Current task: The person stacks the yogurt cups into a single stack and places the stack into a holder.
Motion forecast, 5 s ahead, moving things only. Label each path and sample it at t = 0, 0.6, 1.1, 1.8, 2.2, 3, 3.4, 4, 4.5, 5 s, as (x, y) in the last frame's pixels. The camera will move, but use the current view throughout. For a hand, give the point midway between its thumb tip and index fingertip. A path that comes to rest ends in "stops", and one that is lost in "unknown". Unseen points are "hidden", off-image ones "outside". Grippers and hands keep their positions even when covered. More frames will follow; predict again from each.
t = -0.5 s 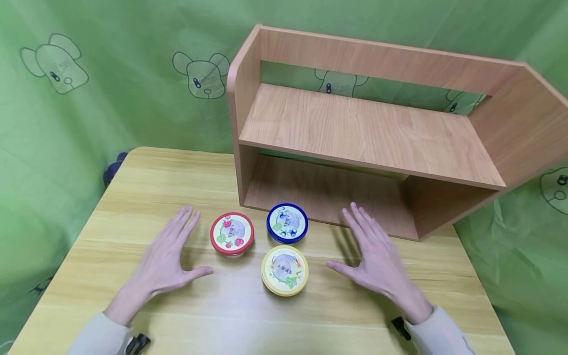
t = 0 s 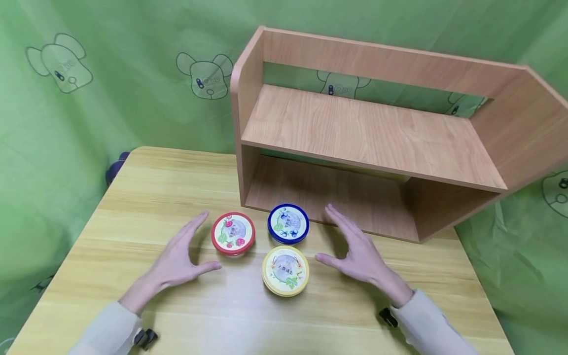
yogurt cup with blue lid: (288, 225) (288, 225) (288, 225) (288, 224) (289, 224) (294, 214) (291, 209) (274, 210) (257, 214) (247, 216)
left hand: (230, 237) (239, 237) (243, 236) stops
right hand: (334, 231) (318, 224) (311, 224) (309, 224) (310, 224) (316, 213) (312, 208) (297, 208) (282, 212) (271, 214)

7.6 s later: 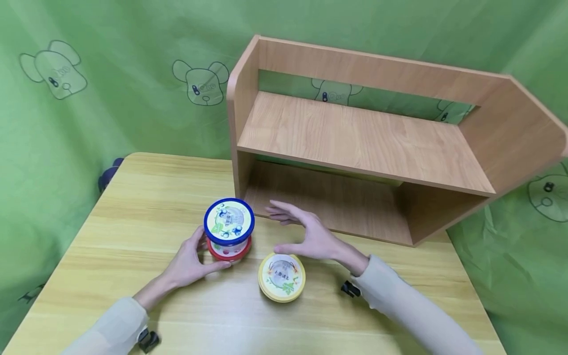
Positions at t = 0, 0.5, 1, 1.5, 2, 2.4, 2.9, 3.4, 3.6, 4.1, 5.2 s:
yogurt cup with yellow lid: (281, 276) (281, 276) (281, 276) (281, 276) (281, 276) (281, 277) (281, 276) (282, 270) (283, 267) (285, 252) (289, 222)
right hand: (286, 224) (300, 234) (307, 249) (306, 263) (303, 270) (301, 274) (301, 273) (303, 268) (303, 264) (306, 251) (312, 222)

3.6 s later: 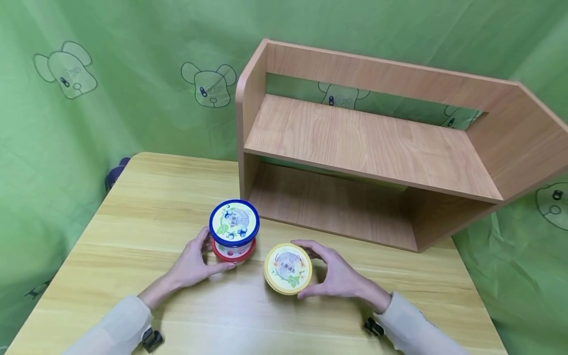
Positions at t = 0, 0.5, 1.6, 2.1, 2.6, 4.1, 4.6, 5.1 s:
yogurt cup with yellow lid: (288, 269) (290, 255) (295, 224) (291, 214) (285, 205) (248, 203) (240, 205) (237, 205)
right hand: (308, 267) (311, 254) (317, 225) (315, 214) (309, 206) (275, 203) (267, 204) (263, 202)

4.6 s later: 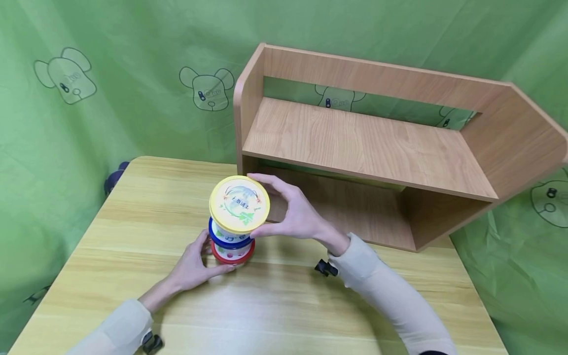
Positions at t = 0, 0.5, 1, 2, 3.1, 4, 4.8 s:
right hand: (265, 205) (261, 203) (258, 201) (284, 203) (394, 192) (552, 162) outside

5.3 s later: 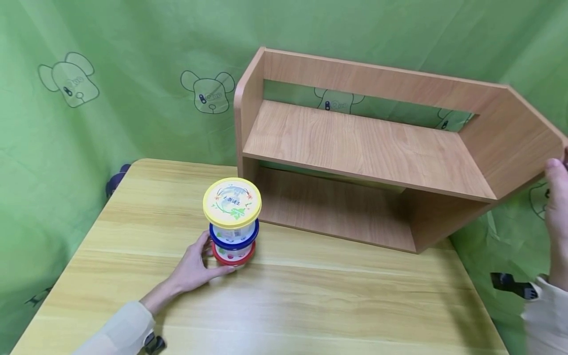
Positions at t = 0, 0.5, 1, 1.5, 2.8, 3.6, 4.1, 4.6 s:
yogurt cup with red lid: (234, 257) (234, 258) (237, 256) (244, 252) (266, 221) (280, 197) (286, 178) (292, 162)
yogurt cup with blue lid: (234, 243) (234, 243) (239, 242) (246, 236) (271, 199) (286, 163) (294, 138) (303, 118)
yogurt cup with yellow lid: (233, 208) (233, 208) (239, 206) (247, 199) (277, 145) (296, 96) (307, 66) (319, 46)
left hand: (243, 246) (244, 246) (247, 245) (253, 241) (273, 210) (285, 183) (291, 163) (297, 148)

